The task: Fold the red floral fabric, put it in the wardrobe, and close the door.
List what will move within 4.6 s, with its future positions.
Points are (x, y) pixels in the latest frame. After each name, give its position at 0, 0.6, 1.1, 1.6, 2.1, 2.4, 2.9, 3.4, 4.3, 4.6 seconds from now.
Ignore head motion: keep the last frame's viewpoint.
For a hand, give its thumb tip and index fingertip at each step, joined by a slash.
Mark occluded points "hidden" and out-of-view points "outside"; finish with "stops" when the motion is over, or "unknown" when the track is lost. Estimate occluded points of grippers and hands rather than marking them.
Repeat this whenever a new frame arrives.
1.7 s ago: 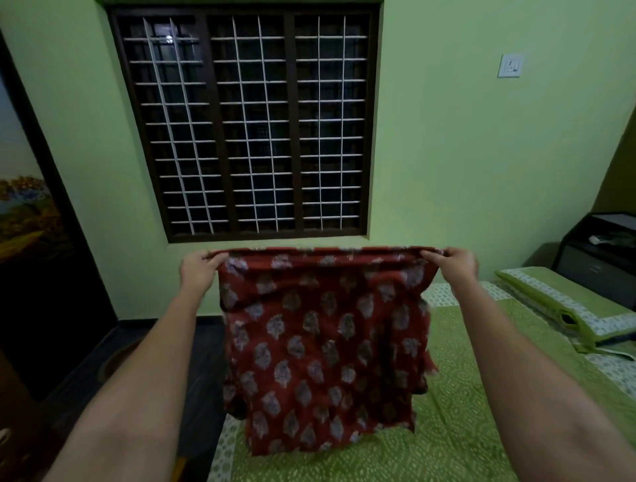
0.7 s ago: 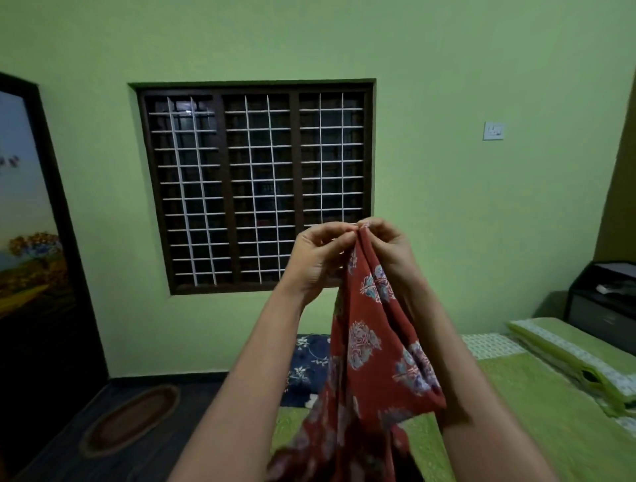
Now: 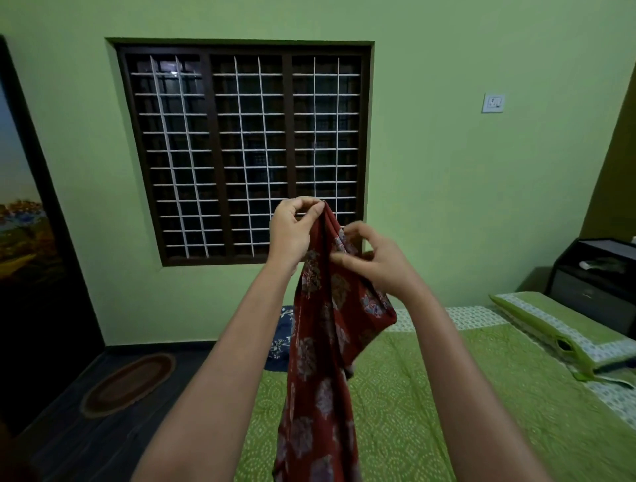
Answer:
red floral fabric: (326, 348) (298, 332) (363, 409) outside outside (492, 450) (465, 341) (448, 459) outside outside
left hand: (318, 202)/(323, 205) (278, 220)/(282, 223) (323, 295)/(318, 300) (413, 372)/(410, 372) (469, 334)/(465, 332) (439, 321)/(441, 325) (445, 339)/(445, 340) outside outside outside
right hand: (332, 256)/(340, 236) (341, 309)/(354, 313) (422, 323)/(434, 319) (604, 446)/(591, 439) outside (542, 345)/(540, 340) (530, 354)/(529, 352) outside outside outside

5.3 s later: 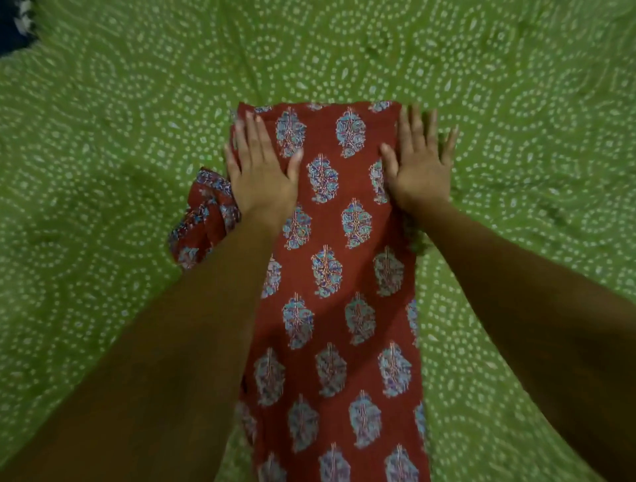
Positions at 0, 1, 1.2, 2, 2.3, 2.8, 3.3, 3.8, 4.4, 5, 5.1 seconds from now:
red floral fabric: (330, 298) (330, 298) (330, 298) (331, 325) (331, 327) (315, 340) (290, 352) (321, 341) (291, 372) (305, 343) (294, 348)
left hand: (294, 152)/(251, 124) (337, 453)/(330, 403) outside/(306, 431) (97, 301)/(107, 304) (46, 382)/(62, 394) outside/(5, 435) outside/(5, 400) (95, 293)/(85, 288) outside outside outside
right hand: (388, 146)/(409, 110) (360, 408)/(364, 365) (363, 419)/(367, 385) (321, 330)/(340, 311) (217, 396)/(234, 365) (135, 436)/(137, 388) outside/(33, 409) (128, 363)/(187, 323) (94, 402)/(84, 386) outside/(55, 471) outside

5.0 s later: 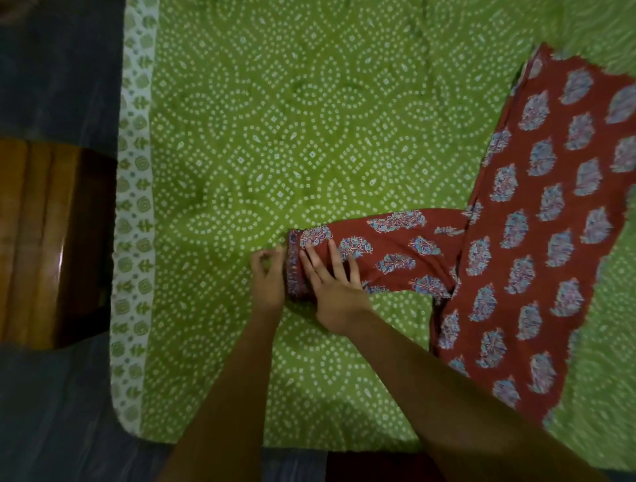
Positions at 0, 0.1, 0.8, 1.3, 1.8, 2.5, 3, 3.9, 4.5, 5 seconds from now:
red floral fabric: (522, 244) (519, 241) (529, 246) (531, 251) (527, 251) (525, 248) (525, 246) (565, 258) (542, 252) (536, 248)
left hand: (287, 249)/(278, 253) (286, 242)/(278, 252) (305, 265)/(283, 246) (314, 276)/(308, 253) (295, 265)/(274, 250) (286, 250)/(276, 252) (284, 252)/(275, 252) (452, 268)/(467, 215) (529, 295)/(505, 252) (509, 304)/(493, 254)
right hand: (317, 297)/(304, 253) (306, 301)/(289, 256) (435, 228)/(441, 215) (432, 226)/(432, 209) (387, 294)/(391, 272) (345, 291)/(357, 263) (378, 270)/(371, 253) (526, 240)/(475, 240) (581, 357)/(571, 347) (578, 333)/(561, 328)

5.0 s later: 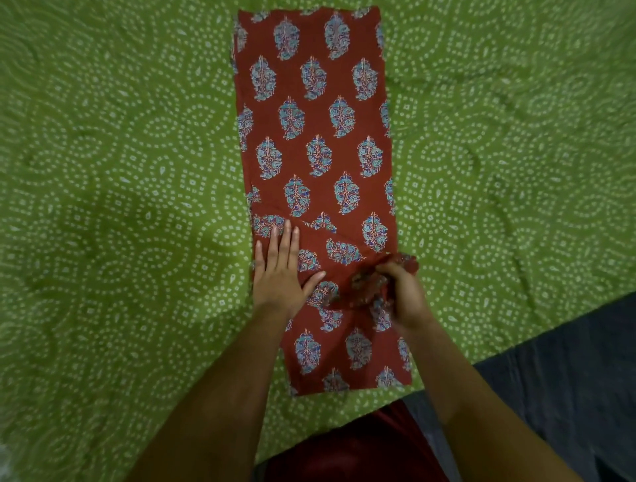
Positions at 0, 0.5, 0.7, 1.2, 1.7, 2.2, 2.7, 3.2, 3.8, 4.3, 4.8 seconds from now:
red floral fabric: (322, 204) (323, 204) (324, 202) (316, 144) (319, 179) (321, 214) (319, 215) (323, 172) (321, 147) (322, 170) (318, 171)
left hand: (321, 267)/(289, 227) (262, 340)/(294, 302) (282, 316)/(313, 297) (268, 179)/(282, 197) (272, 274)/(275, 273) (283, 241)/(275, 238) (244, 258)/(292, 232) (273, 181)/(294, 193) (285, 151)/(290, 165) (270, 107)/(253, 97) (324, 123)/(296, 88)
right hand: (374, 268)/(371, 266) (411, 310)/(369, 293) (389, 294)/(360, 281) (365, 183)/(357, 206) (382, 274)/(375, 278) (363, 246)/(376, 247) (393, 263)/(356, 242) (374, 190)/(360, 192) (370, 163)/(361, 174) (383, 114)/(401, 108) (338, 125)/(364, 100)

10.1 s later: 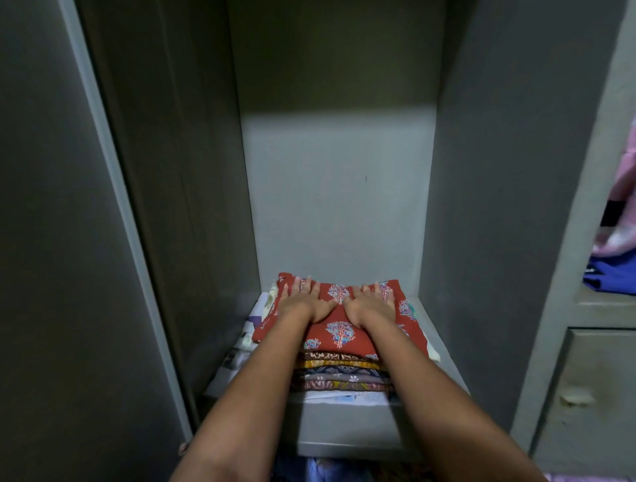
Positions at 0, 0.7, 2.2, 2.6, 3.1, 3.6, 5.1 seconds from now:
left hand: (337, 298)/(314, 279) (325, 271)/(299, 273) unknown
right hand: (347, 293)/(358, 282) (388, 291)/(415, 310) unknown

